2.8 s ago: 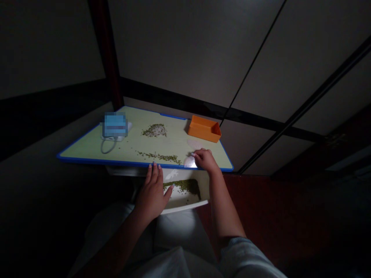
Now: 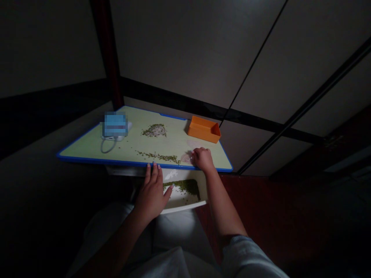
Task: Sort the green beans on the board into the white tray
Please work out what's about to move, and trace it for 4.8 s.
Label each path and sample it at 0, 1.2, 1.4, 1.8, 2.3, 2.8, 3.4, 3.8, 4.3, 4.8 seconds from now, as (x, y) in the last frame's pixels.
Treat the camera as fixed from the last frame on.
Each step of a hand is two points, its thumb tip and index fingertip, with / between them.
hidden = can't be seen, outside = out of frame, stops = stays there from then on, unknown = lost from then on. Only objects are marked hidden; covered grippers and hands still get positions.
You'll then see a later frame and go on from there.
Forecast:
right hand: (193, 152)/(193, 156) (191, 154)/(191, 157) (191, 154)/(191, 157) (191, 153)/(191, 158) (190, 154)/(190, 158) (189, 154)/(189, 158) (188, 154)/(189, 157) (189, 153)/(189, 157) (185, 154)/(187, 157) (195, 150)/(196, 154)

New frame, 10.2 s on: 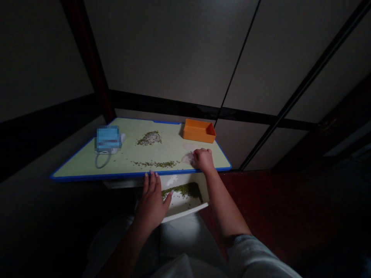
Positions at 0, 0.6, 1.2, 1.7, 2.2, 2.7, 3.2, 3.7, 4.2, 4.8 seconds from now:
small clear plastic scraper: (189, 158) (187, 159) (184, 162) (186, 160) (183, 162) (184, 159) (182, 161) (183, 161) (181, 160) (179, 162)
right hand: (193, 153)/(194, 157) (191, 154)/(191, 158) (188, 157)/(189, 160) (189, 155)/(190, 159) (187, 156)/(188, 160) (188, 155)/(189, 158) (187, 155)/(188, 159) (187, 155)/(188, 159) (185, 154)/(186, 158) (183, 157)/(184, 161)

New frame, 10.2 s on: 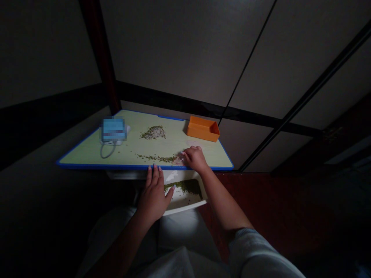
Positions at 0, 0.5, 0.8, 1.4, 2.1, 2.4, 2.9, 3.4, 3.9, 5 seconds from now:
small clear plastic scraper: (179, 158) (178, 159) (178, 158) (188, 155) (182, 156) (186, 156) (188, 155) (187, 155) (190, 153) (191, 152)
right hand: (183, 154)/(183, 157) (182, 153)/(182, 157) (181, 154)/(182, 157) (193, 150)/(194, 154) (186, 152)/(188, 156) (191, 151)/(193, 154) (193, 149)/(194, 152) (191, 149)/(193, 153) (195, 148)/(197, 152) (196, 147)/(198, 150)

